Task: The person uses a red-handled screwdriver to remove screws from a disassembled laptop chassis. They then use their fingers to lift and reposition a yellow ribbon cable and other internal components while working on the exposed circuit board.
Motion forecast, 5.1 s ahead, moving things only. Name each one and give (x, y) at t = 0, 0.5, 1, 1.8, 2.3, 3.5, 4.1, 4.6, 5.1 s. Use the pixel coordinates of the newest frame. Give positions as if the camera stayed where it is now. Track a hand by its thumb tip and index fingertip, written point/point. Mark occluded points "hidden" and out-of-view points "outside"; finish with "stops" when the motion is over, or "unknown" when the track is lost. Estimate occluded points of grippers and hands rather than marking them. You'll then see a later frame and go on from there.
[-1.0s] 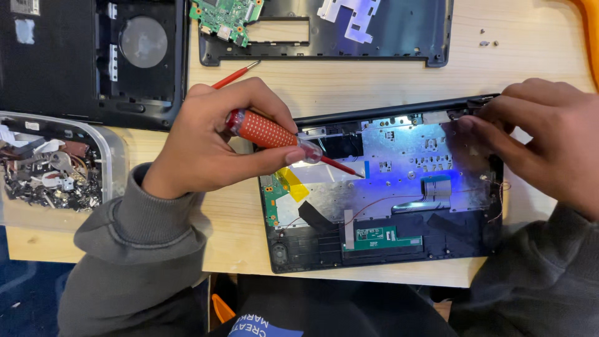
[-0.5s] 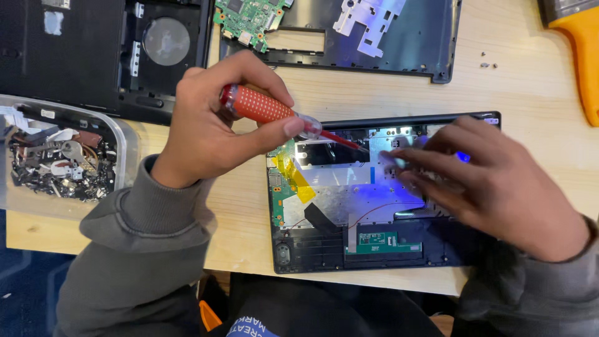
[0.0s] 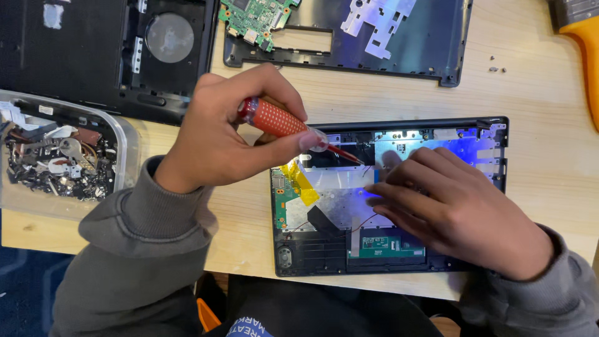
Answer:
red-handled screwdriver with white dots: (292, 128) (303, 136) (291, 111) (293, 115) (294, 114) (241, 87) (196, 65) (201, 76) (205, 79)
left hand: (320, 144)/(298, 123) (324, 150)/(311, 127) (314, 116)/(293, 101) (316, 119)/(293, 107) (317, 119)/(294, 107) (268, 85)/(243, 81) (211, 46)/(193, 52) (226, 62)/(203, 72) (229, 64)/(208, 75)
right hand: (375, 209)/(370, 187) (394, 186)/(384, 163) (393, 187)/(373, 156) (377, 171)/(371, 136) (379, 171)/(371, 136) (374, 178)/(362, 136) (329, 191)/(305, 146) (321, 170)/(301, 143) (309, 170)/(301, 142)

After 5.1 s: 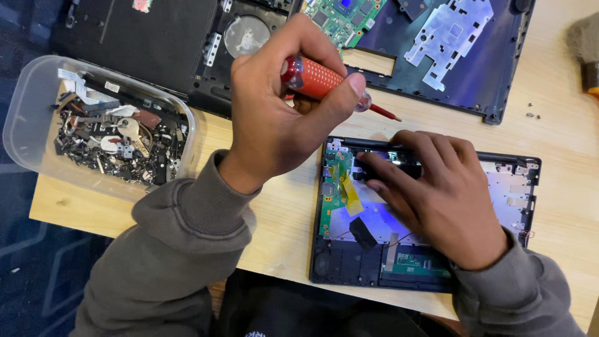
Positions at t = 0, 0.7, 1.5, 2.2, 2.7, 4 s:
red-handled screwdriver with white dots: (334, 86) (340, 92) stops
left hand: (365, 77)/(335, 83) (370, 84)/(341, 88) (372, 84)/(343, 86) (371, 90)/(346, 87) (372, 87)/(346, 88) (367, 81)/(342, 79)
right hand: (368, 182)/(364, 155) (372, 175)/(367, 149) (366, 181)/(357, 148) (373, 180)/(365, 147) (374, 181)/(373, 153) (406, 174)/(403, 152)

